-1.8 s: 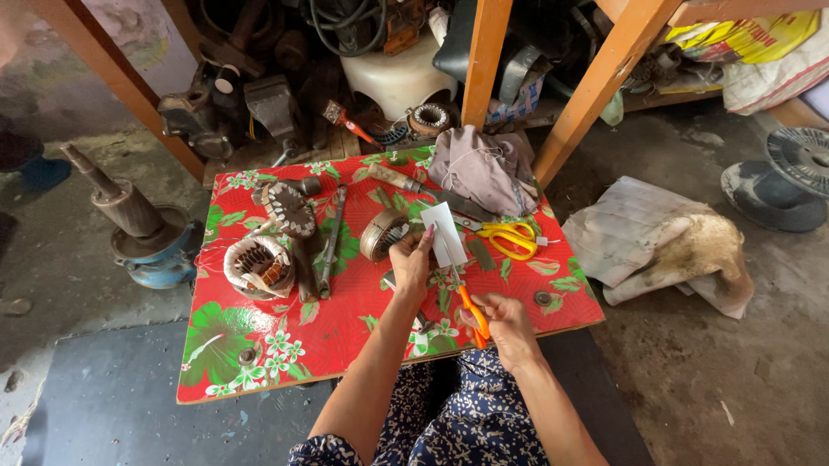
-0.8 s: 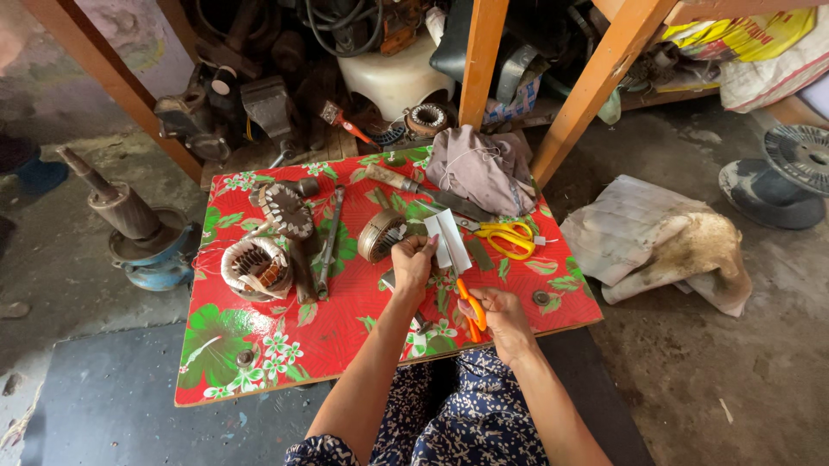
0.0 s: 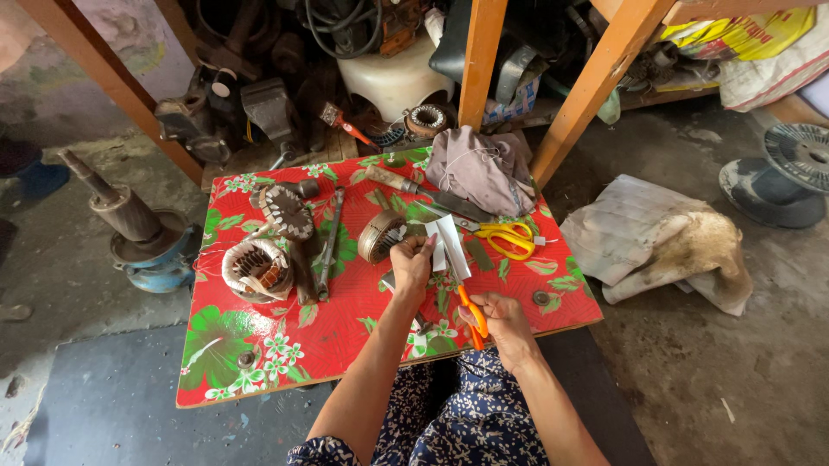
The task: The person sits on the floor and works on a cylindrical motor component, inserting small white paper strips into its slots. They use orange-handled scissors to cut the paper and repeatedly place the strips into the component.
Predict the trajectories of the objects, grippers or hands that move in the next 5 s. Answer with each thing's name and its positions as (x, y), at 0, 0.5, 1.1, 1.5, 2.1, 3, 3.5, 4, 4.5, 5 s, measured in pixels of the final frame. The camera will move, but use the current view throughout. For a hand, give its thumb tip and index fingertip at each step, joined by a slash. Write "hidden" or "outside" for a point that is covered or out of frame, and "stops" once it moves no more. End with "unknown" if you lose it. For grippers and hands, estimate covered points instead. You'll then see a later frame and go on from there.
orange-handled scissors: (466, 299) (466, 296) (466, 296) (468, 296) (467, 296) (467, 295) (469, 293) (475, 267) (451, 266) (451, 266)
white paper piece: (440, 246) (443, 246) (443, 247) (443, 248) (443, 247) (442, 250) (441, 249) (441, 246) (444, 248) (466, 243)
left hand: (433, 237)/(435, 244) (433, 236)/(435, 244) (434, 236)/(437, 244) (434, 237)/(437, 244) (434, 236)/(437, 244) (437, 238)/(438, 247) (440, 240)/(440, 250) (437, 237)/(438, 235) (441, 238)/(444, 230) (449, 249)/(449, 242)
right hand: (464, 310)/(461, 303) (467, 304)/(463, 306) (465, 303)/(462, 307) (466, 307)/(465, 301) (463, 308)/(463, 304) (465, 306)/(463, 296) (465, 303)/(464, 298) (477, 285)/(486, 269) (463, 256)/(472, 248) (463, 245)/(462, 241)

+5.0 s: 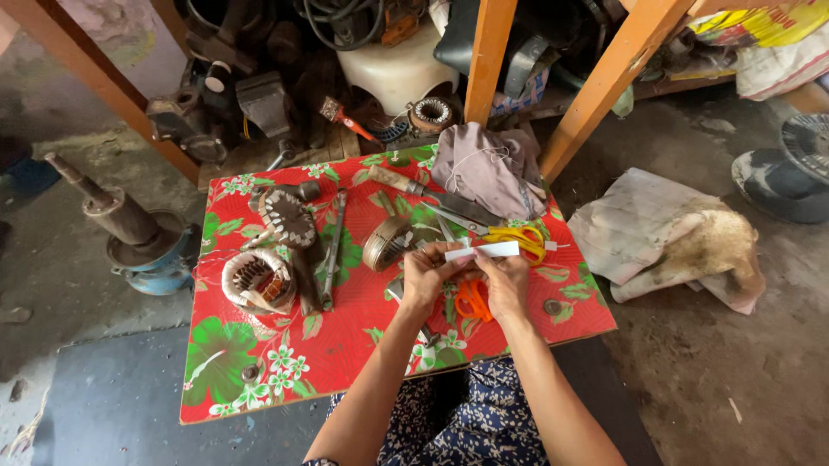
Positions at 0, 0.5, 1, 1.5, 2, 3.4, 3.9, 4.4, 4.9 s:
orange-handled scissors: (468, 286) (468, 286) (468, 286) (468, 286) (453, 260) (474, 273) stops
white paper piece: (481, 251) (498, 261) (500, 249) (449, 225) (443, 224) (449, 230) stops
left hand: (463, 257)/(462, 249) (481, 262)/(480, 267) (481, 255)/(484, 256) (436, 239)/(439, 236) (430, 239)/(432, 232) (436, 241)/(440, 235) stops
right hand: (477, 253)/(476, 248) (490, 267)/(492, 263) (497, 268)/(499, 259) (463, 256)/(466, 251) (471, 289)/(478, 262) (485, 291)/(480, 288) stops

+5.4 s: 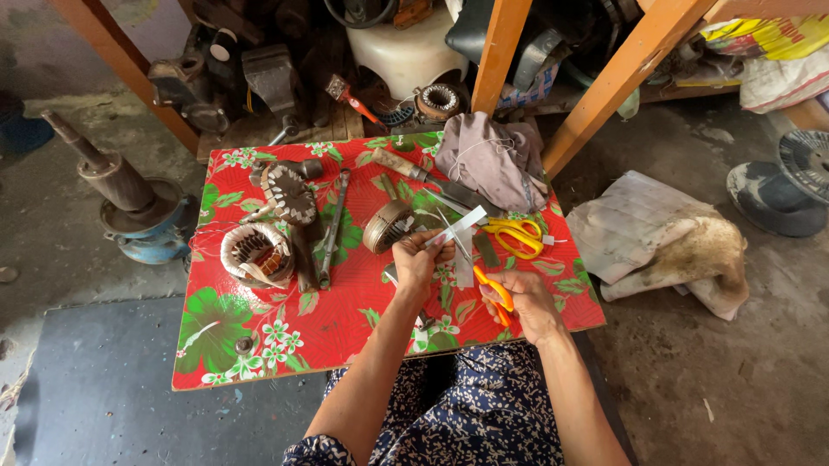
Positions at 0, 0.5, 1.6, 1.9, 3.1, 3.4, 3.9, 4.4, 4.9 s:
white paper piece: (455, 229) (451, 229) (427, 266) (420, 276) (404, 269) (411, 241) (421, 230) hidden hidden
cylindrical metal motor stator: (389, 225) (389, 225) (389, 225) (389, 225) (389, 225) (389, 225) (402, 219) stops
left hand: (442, 236)/(445, 233) (440, 235)/(443, 232) (429, 265)/(428, 257) (417, 274)/(418, 263) (401, 262)/(404, 262) (388, 261)/(359, 238) (391, 223)/(385, 200) stops
right hand: (486, 289)/(482, 289) (485, 296)/(482, 289) (443, 279)/(437, 260) (428, 282)/(428, 270) (410, 272)/(414, 272) (420, 243)/(424, 245) (430, 245)/(428, 238) stops

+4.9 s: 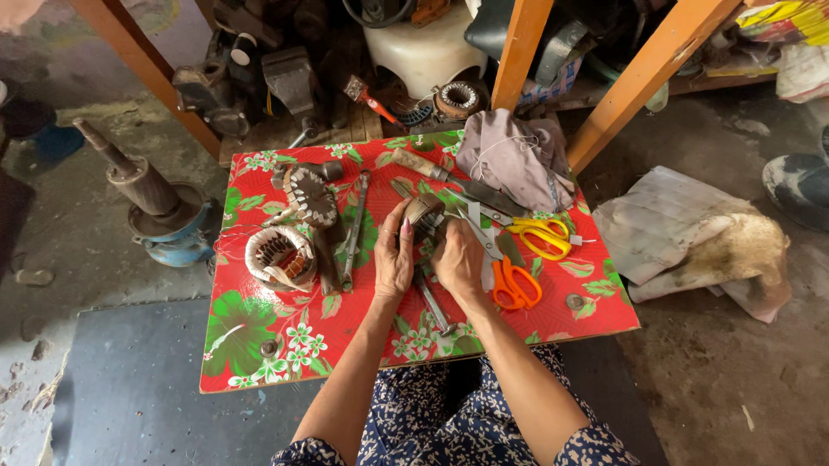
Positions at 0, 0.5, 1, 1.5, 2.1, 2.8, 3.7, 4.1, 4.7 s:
right hand: (447, 241)/(449, 233) (442, 246)/(442, 239) (443, 243)/(441, 235) (431, 248)/(446, 242) (446, 247)/(445, 243) (444, 245)/(446, 240) (445, 257)/(450, 251) (446, 251)/(447, 246) (448, 249)/(448, 244)

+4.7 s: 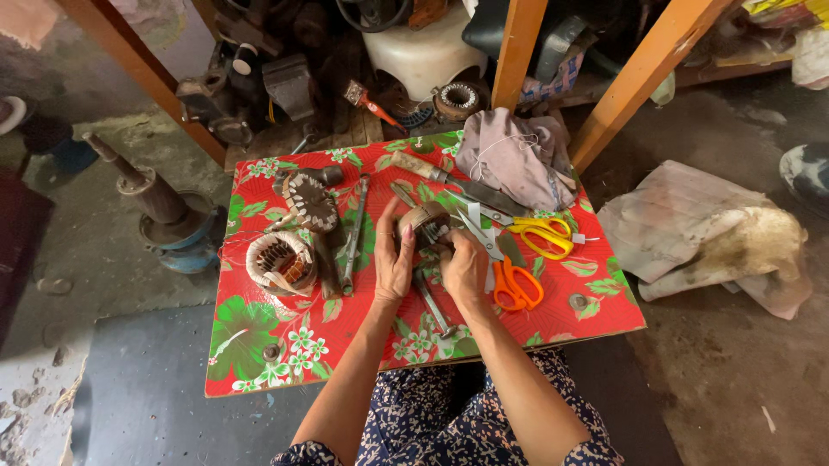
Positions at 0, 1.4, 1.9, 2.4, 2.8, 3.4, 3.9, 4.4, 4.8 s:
left hand: (412, 226)/(397, 198) (418, 248)/(404, 212) (423, 247)/(404, 213) (417, 235)/(404, 216) (417, 235)/(402, 217) (414, 238)/(396, 218) (409, 231)/(396, 218) stops

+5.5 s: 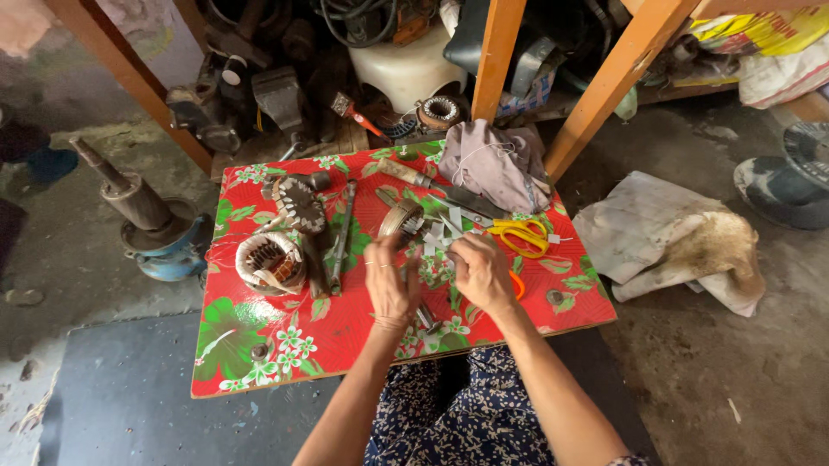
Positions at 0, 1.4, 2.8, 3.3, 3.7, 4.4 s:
orange-handled scissors: (496, 263) (482, 273) (485, 246) stops
small white paper slip: hidden (443, 238) (444, 250) (428, 249) (421, 228) (421, 223)
left hand: (417, 249)/(396, 232) (443, 232)/(447, 239) (451, 248)/(443, 249) (409, 256)/(403, 255) (411, 236)/(382, 219) (401, 241)/(391, 228)
right hand: (459, 255)/(454, 253) (490, 287)/(490, 261) (460, 258)/(456, 241) (436, 254)/(434, 248) (429, 244)/(429, 239) (431, 237)/(423, 232)

